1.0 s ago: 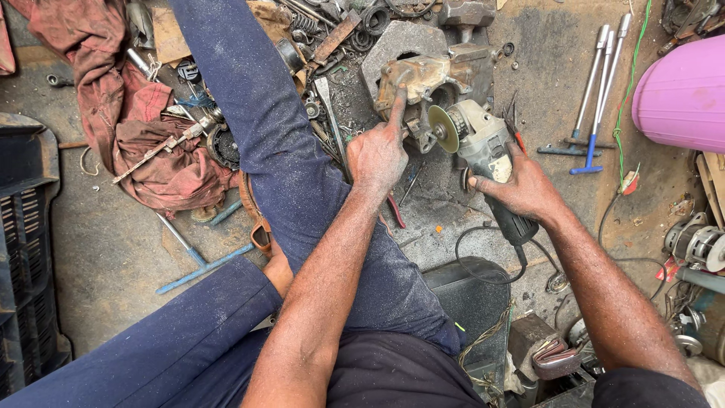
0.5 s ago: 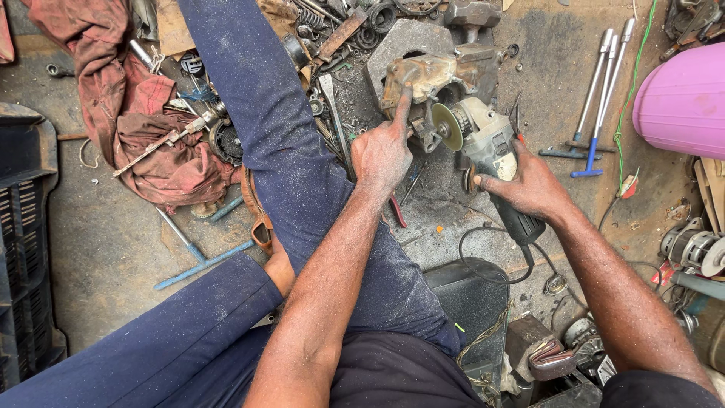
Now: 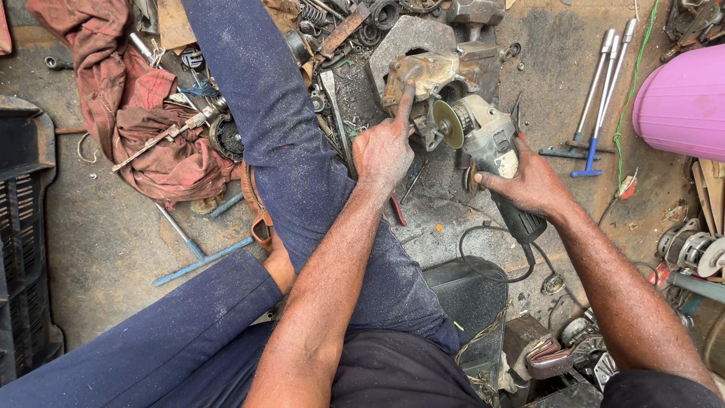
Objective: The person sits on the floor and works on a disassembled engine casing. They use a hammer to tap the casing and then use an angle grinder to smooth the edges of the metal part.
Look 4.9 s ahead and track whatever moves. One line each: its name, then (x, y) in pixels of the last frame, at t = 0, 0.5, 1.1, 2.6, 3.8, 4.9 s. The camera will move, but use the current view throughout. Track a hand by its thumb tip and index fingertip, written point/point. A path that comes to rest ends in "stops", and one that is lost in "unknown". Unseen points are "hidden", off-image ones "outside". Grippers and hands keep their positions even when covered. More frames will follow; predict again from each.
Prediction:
angle grinder: (495, 153) (494, 151) (496, 149) (497, 149) (497, 148) (490, 235)
metal engine casing: (429, 87) (429, 85) (430, 85) (429, 86) (430, 84) (454, 105)
left hand: (414, 135)/(409, 84) (413, 134)/(408, 83) (409, 135)/(408, 84) (408, 133)/(409, 79) (408, 132)/(408, 79) (402, 152)/(404, 91)
right hand: (481, 181)/(498, 148) (480, 180)/(499, 143) (481, 179)/(503, 145) (480, 177)/(503, 141) (482, 177)/(506, 148) (476, 252)/(493, 228)

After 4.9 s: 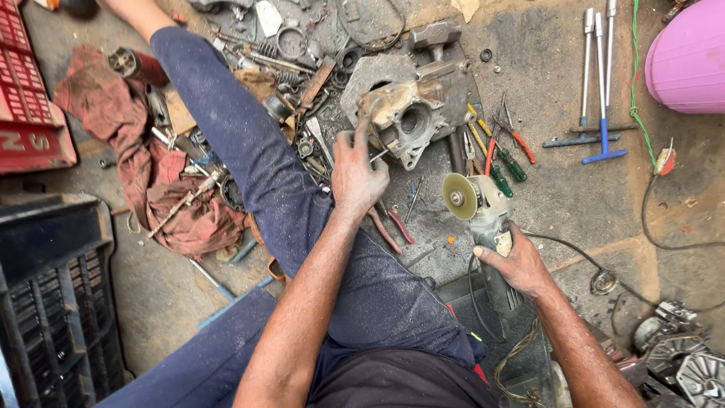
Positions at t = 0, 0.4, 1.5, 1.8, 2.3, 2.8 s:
angle grinder: (492, 232) (497, 233) (485, 228) (490, 249) (508, 260) (512, 263)
metal engine casing: (412, 116) (417, 106) (406, 115) (419, 116) (430, 135) (365, 121)
left hand: (375, 168)/(362, 114) (389, 78)/(374, 46) (433, 97)/(430, 54) (434, 109)/(425, 86) (453, 137)/(435, 104) (329, 118)/(316, 113)
right hand: (476, 252)/(497, 225) (482, 252)/(500, 231) (454, 229)/(471, 212) (480, 263)/(493, 249) (498, 271)/(503, 261) (500, 276)/(503, 260)

